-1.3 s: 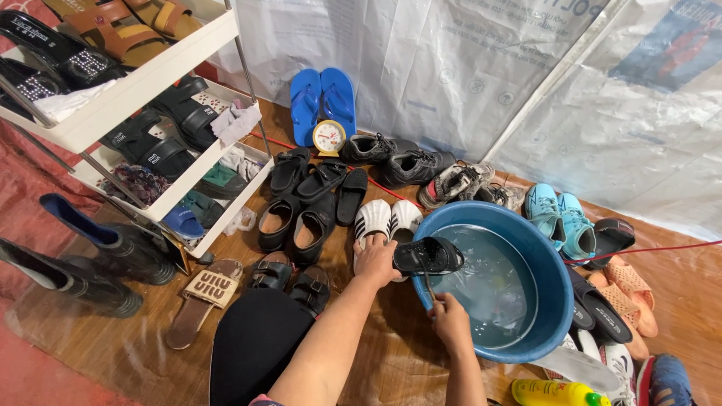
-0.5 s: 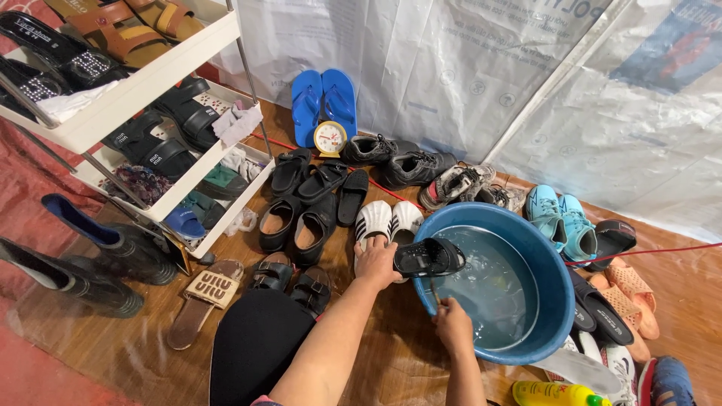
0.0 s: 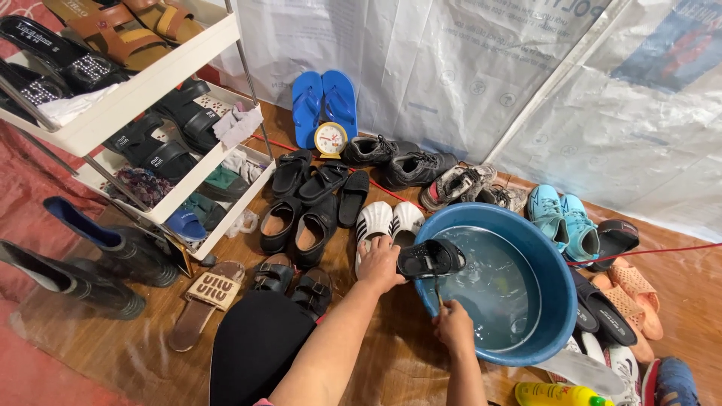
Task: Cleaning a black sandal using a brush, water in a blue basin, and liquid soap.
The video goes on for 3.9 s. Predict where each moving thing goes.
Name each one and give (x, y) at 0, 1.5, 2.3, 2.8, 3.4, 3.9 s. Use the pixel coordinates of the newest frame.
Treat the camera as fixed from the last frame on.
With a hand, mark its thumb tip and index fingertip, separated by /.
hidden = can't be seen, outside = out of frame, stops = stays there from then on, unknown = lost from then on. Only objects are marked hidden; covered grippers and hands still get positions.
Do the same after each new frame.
small thin brush: (438, 289) (431, 284) (443, 287) (439, 288) (476, 283) (486, 300)
right hand: (445, 308)/(440, 306) (435, 298)/(428, 301) (440, 312)/(440, 313) (435, 310)/(439, 310) (474, 294)/(476, 291) (494, 323)/(493, 319)

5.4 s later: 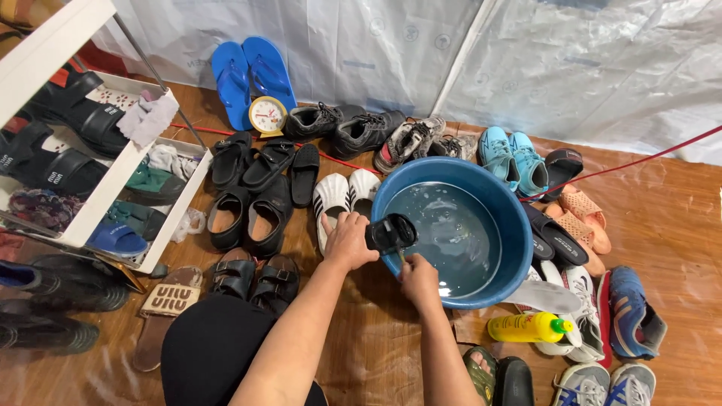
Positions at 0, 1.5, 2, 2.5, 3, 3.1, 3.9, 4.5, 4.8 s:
small thin brush: (399, 248) (400, 254) (402, 255) (458, 240) (435, 249) (419, 255) (406, 251) (408, 236) (441, 238)
right hand: (404, 266)/(403, 264) (406, 280)/(406, 269) (412, 274)/(409, 265) (464, 266)/(463, 259) (449, 271)/(447, 266) (433, 276)/(428, 268) (411, 274)/(409, 263) (409, 257)/(408, 252) (460, 257)/(453, 253)

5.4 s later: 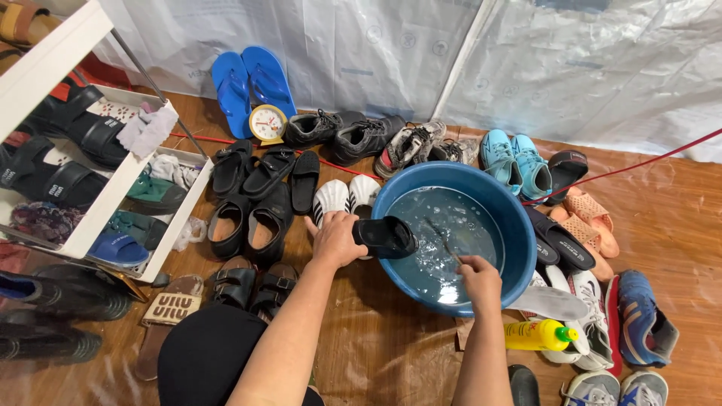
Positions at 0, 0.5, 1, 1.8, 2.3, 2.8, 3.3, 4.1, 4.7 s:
small thin brush: (446, 242) (410, 256) (395, 243) (434, 242) (438, 252) (422, 249) (430, 253) (445, 265) (425, 248)
left hand: (364, 249)/(356, 219) (371, 250)/(361, 223) (376, 255)/(364, 227) (376, 254)/(364, 226) (365, 248)/(357, 217) (348, 248)/(346, 220) (351, 252)/(347, 222) (362, 259)/(360, 225) (344, 255)/(347, 220)
right hand: (462, 270)/(459, 261) (418, 276)/(415, 266) (400, 266)/(398, 261) (444, 258)/(441, 252) (455, 272)/(452, 265) (431, 261)/(429, 250) (445, 269)/(444, 258) (465, 277)/(461, 272) (435, 264)/(434, 251)

